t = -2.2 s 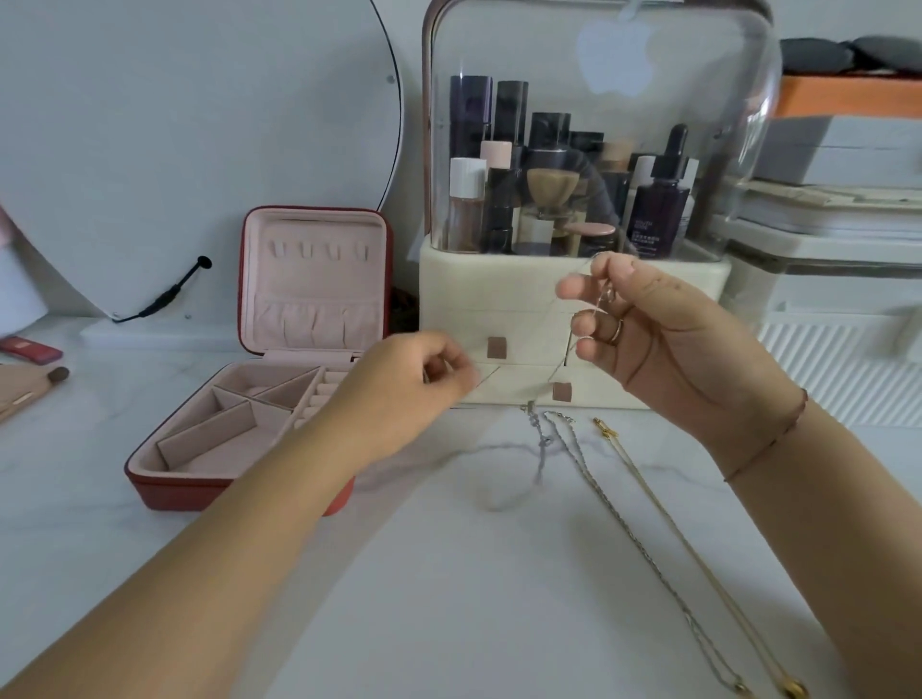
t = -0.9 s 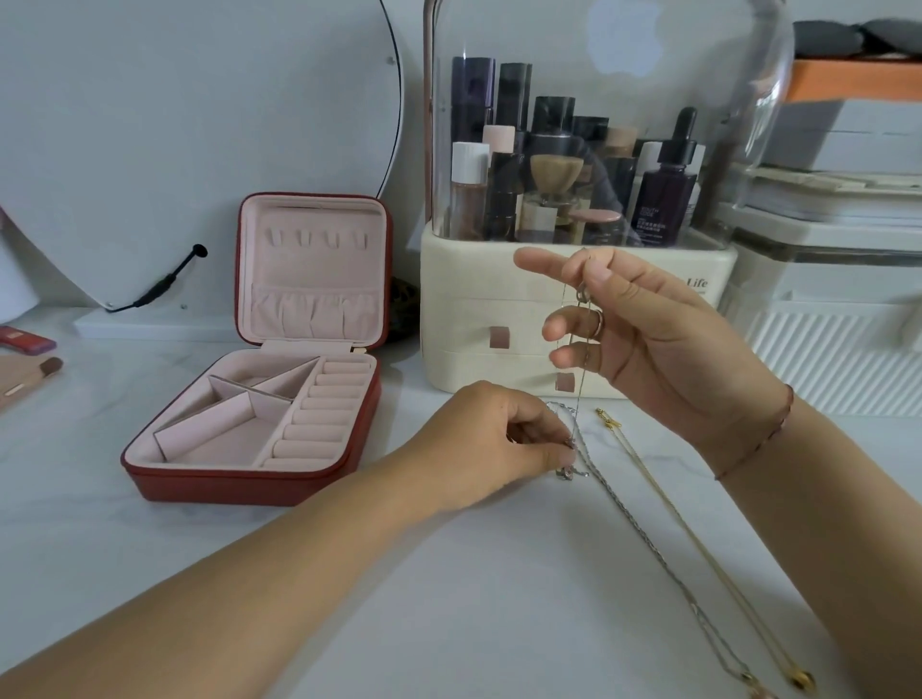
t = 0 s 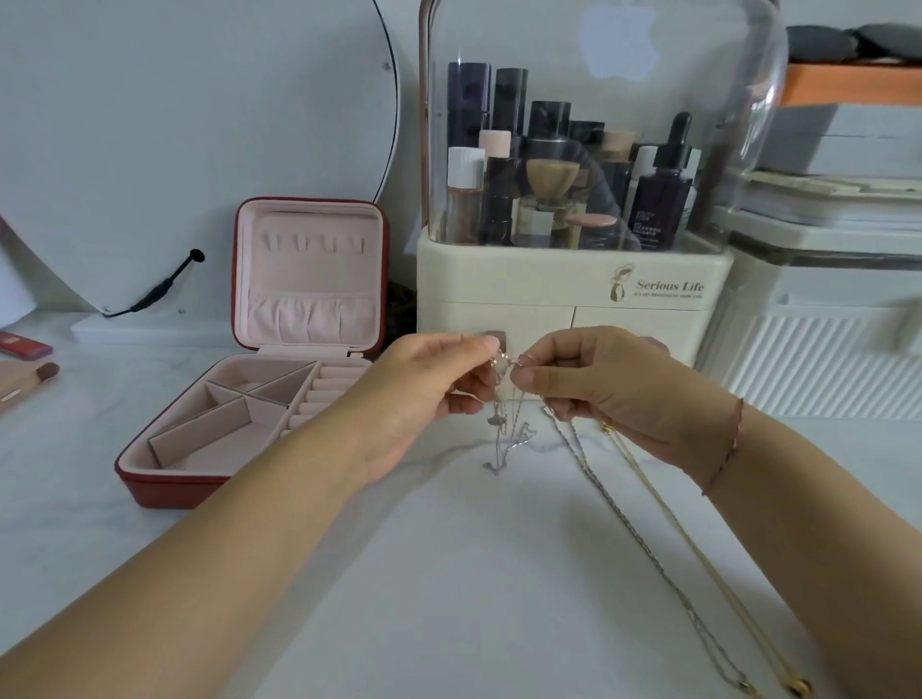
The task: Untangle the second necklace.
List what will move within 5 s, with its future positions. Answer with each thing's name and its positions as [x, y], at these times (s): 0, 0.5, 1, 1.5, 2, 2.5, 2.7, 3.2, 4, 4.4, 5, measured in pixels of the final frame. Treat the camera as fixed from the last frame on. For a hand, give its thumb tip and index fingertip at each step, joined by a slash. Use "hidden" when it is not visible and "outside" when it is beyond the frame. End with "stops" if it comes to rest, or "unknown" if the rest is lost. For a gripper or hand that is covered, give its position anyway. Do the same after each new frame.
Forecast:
tangled thin silver necklaces: [506, 411] [510, 381] [499, 416] [502, 417] [511, 373] [494, 371] [488, 379] [427, 440] [461, 460] [445, 459] [492, 434]
left hand: [495, 345]/[502, 371] [479, 332]/[472, 361] [473, 331]/[502, 313] [483, 362]/[523, 309] [454, 342]/[467, 346] [400, 279]/[393, 329] [400, 273]/[397, 317] [425, 284]/[451, 295] [442, 271]/[478, 268] [446, 273]/[488, 254] [476, 335]/[429, 241]
right hand: [510, 379]/[515, 382] [549, 323]/[554, 331] [502, 389]/[504, 377] [508, 371]/[512, 391] [588, 261]/[581, 289] [593, 268]/[578, 278] [576, 270]/[561, 276] [543, 414]/[523, 404] [449, 454]/[441, 428] [429, 453]/[419, 420] [487, 368]/[484, 374]

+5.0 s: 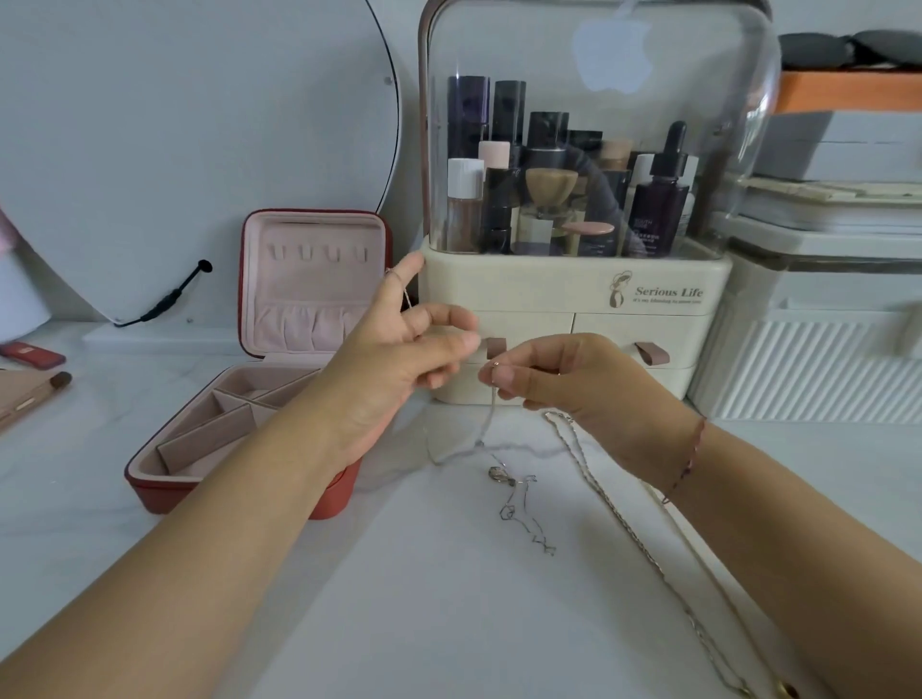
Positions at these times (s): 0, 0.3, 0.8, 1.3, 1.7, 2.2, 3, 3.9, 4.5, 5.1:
left hand: [476, 343]/[430, 250] [501, 376]/[507, 347] [494, 352]/[497, 350] [487, 343]/[488, 346] [497, 361]/[491, 357] [495, 349]/[504, 344] [493, 348]/[498, 344] [470, 320]/[478, 326] [531, 435]/[524, 424] [499, 352]/[507, 355]
right hand: [487, 375]/[484, 381] [504, 359]/[500, 375] [509, 360]/[498, 369] [496, 381]/[492, 382] [512, 363]/[500, 369] [506, 357]/[505, 366] [500, 381]/[504, 375] [499, 367]/[499, 383] [580, 279]/[562, 288] [471, 442]/[456, 421]

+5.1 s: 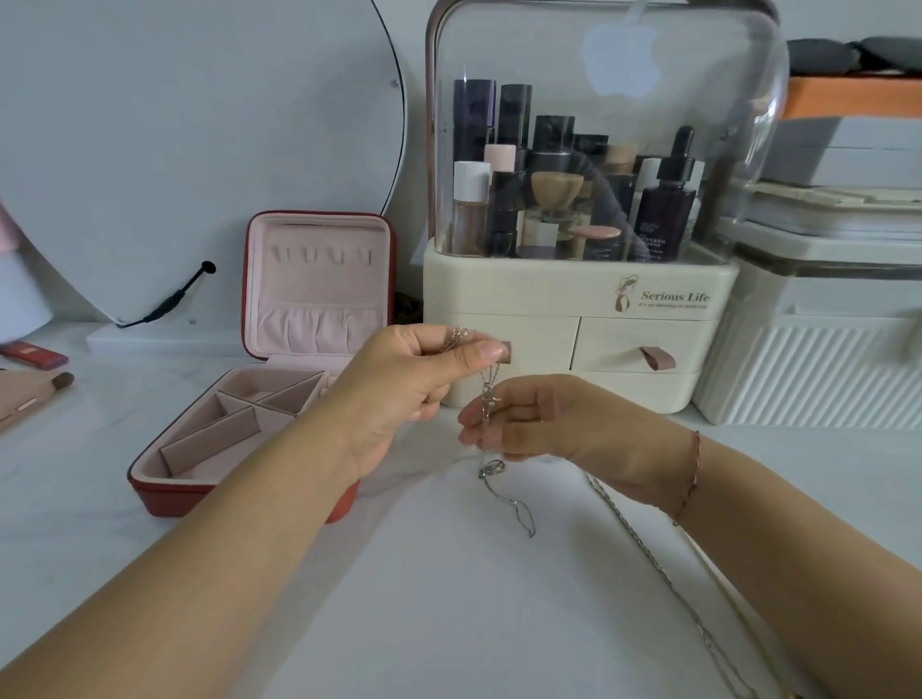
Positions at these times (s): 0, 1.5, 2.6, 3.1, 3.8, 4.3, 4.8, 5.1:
tangled thin silver necklaces: [488, 440] [526, 451] [506, 408] [524, 387] [512, 377] stops
left hand: [506, 357]/[513, 359] [450, 354]/[445, 379] [493, 395]/[526, 398] [509, 390]/[530, 405] [489, 348]/[499, 358] [493, 384]/[493, 383] [489, 373]/[489, 376] [494, 376]/[494, 382]
right hand: [476, 447]/[461, 426] [552, 422]/[549, 426] [527, 355]/[530, 369] [586, 297]/[586, 300] [541, 351]/[550, 361] [551, 325]/[564, 347] [569, 317]/[569, 335] [578, 309]/[574, 328]

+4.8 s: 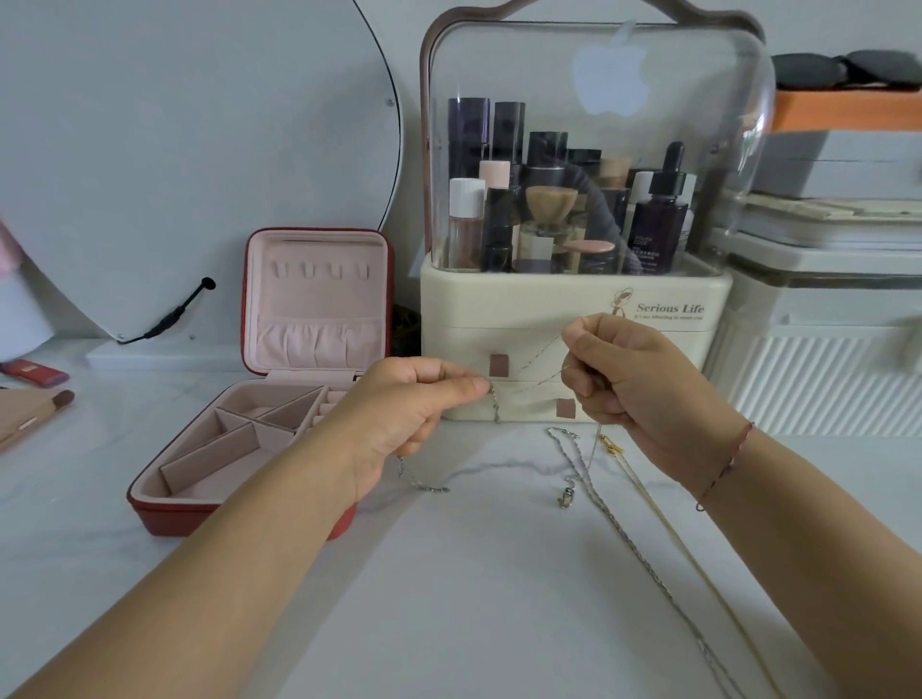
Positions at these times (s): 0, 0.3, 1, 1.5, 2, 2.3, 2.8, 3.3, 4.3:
tangled thin silver necklaces: [513, 386] [510, 384] [512, 370] [507, 413] [497, 437] [502, 439] [509, 440] [501, 435] [499, 442]
left hand: [487, 387]/[486, 390] [491, 390]/[492, 395] [473, 373]/[503, 379] [477, 377]/[510, 395] [494, 375]/[517, 384] [502, 381]/[513, 389] [508, 388]/[514, 398] [498, 366]/[506, 379] [497, 380]/[501, 392]
right hand: [565, 330]/[566, 348] [574, 322]/[570, 341] [574, 323]/[565, 342] [535, 366]/[530, 381] [499, 389]/[493, 379] [499, 392]/[502, 386] [511, 387]/[517, 392] [515, 377]/[518, 378] [508, 376]/[506, 379]

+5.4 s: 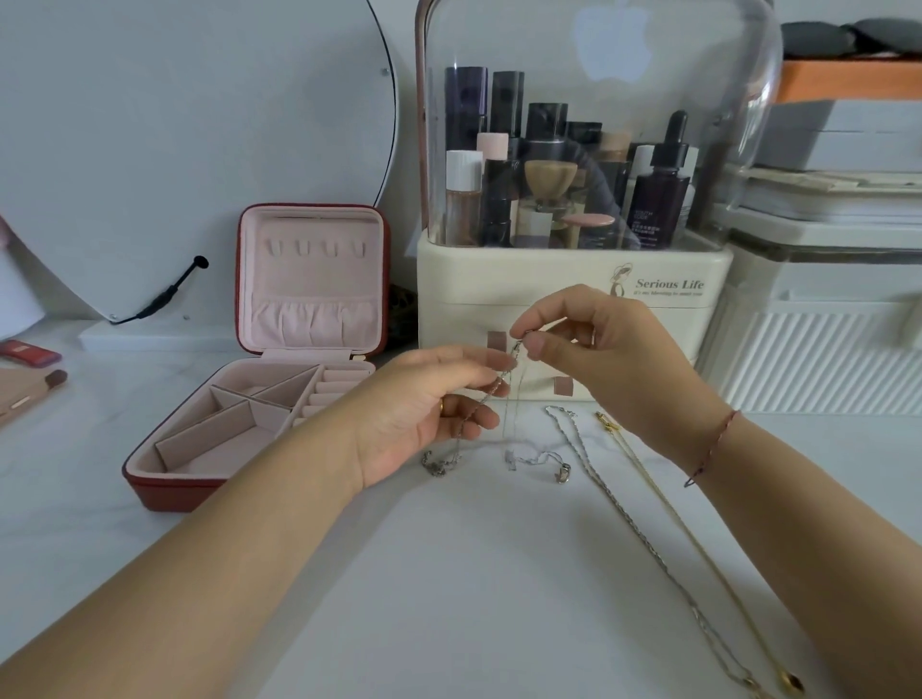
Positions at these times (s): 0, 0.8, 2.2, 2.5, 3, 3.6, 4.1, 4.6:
tangled thin silver necklaces: [507, 418] [505, 417] [498, 403] [498, 390] [493, 379] [501, 373] [497, 390] [504, 396]
left hand: [498, 378]/[519, 367] [493, 354]/[499, 363] [465, 387]/[471, 383] [455, 367]/[458, 362] [450, 327]/[441, 320] [419, 288]/[448, 326] [382, 258]/[459, 291] [433, 279]/[453, 325]
right hand: [523, 334]/[514, 338] [508, 360]/[502, 350] [554, 318]/[534, 323] [563, 307]/[546, 305] [582, 289]/[563, 286] [588, 278]/[561, 276] [562, 306]/[536, 312] [562, 323]/[545, 322]

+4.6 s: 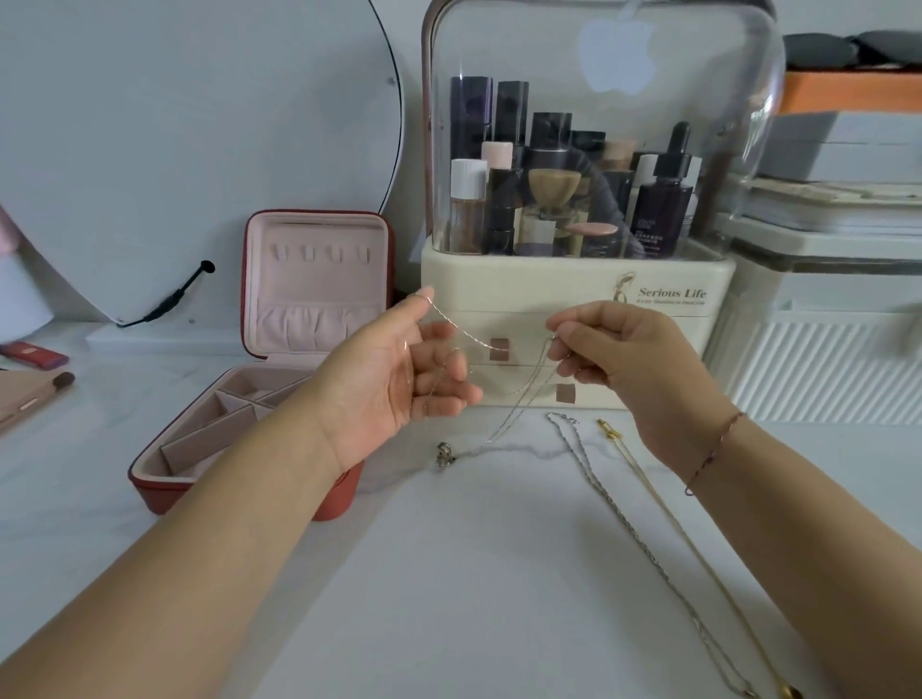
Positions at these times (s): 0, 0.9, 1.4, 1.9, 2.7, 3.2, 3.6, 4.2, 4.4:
tangled thin silver necklaces: [507, 404] [512, 442] [505, 454] [494, 451] [497, 457] [506, 462] [551, 422] [606, 476] [621, 496]
left hand: [438, 287]/[457, 332] [488, 392]/[500, 410] [520, 375]/[525, 374] [507, 371]/[512, 385] [475, 344]/[507, 336] [523, 362]/[552, 398] [519, 358]/[548, 420] [508, 474]/[522, 474] [588, 531]/[580, 494]
right hand: [565, 331]/[548, 330] [559, 314]/[533, 307] [518, 346]/[516, 354] [534, 343]/[517, 334] [561, 317]/[555, 336] [586, 272]/[575, 291] [620, 81]/[620, 104] [677, 46]/[698, 61] [683, 71]/[700, 80]

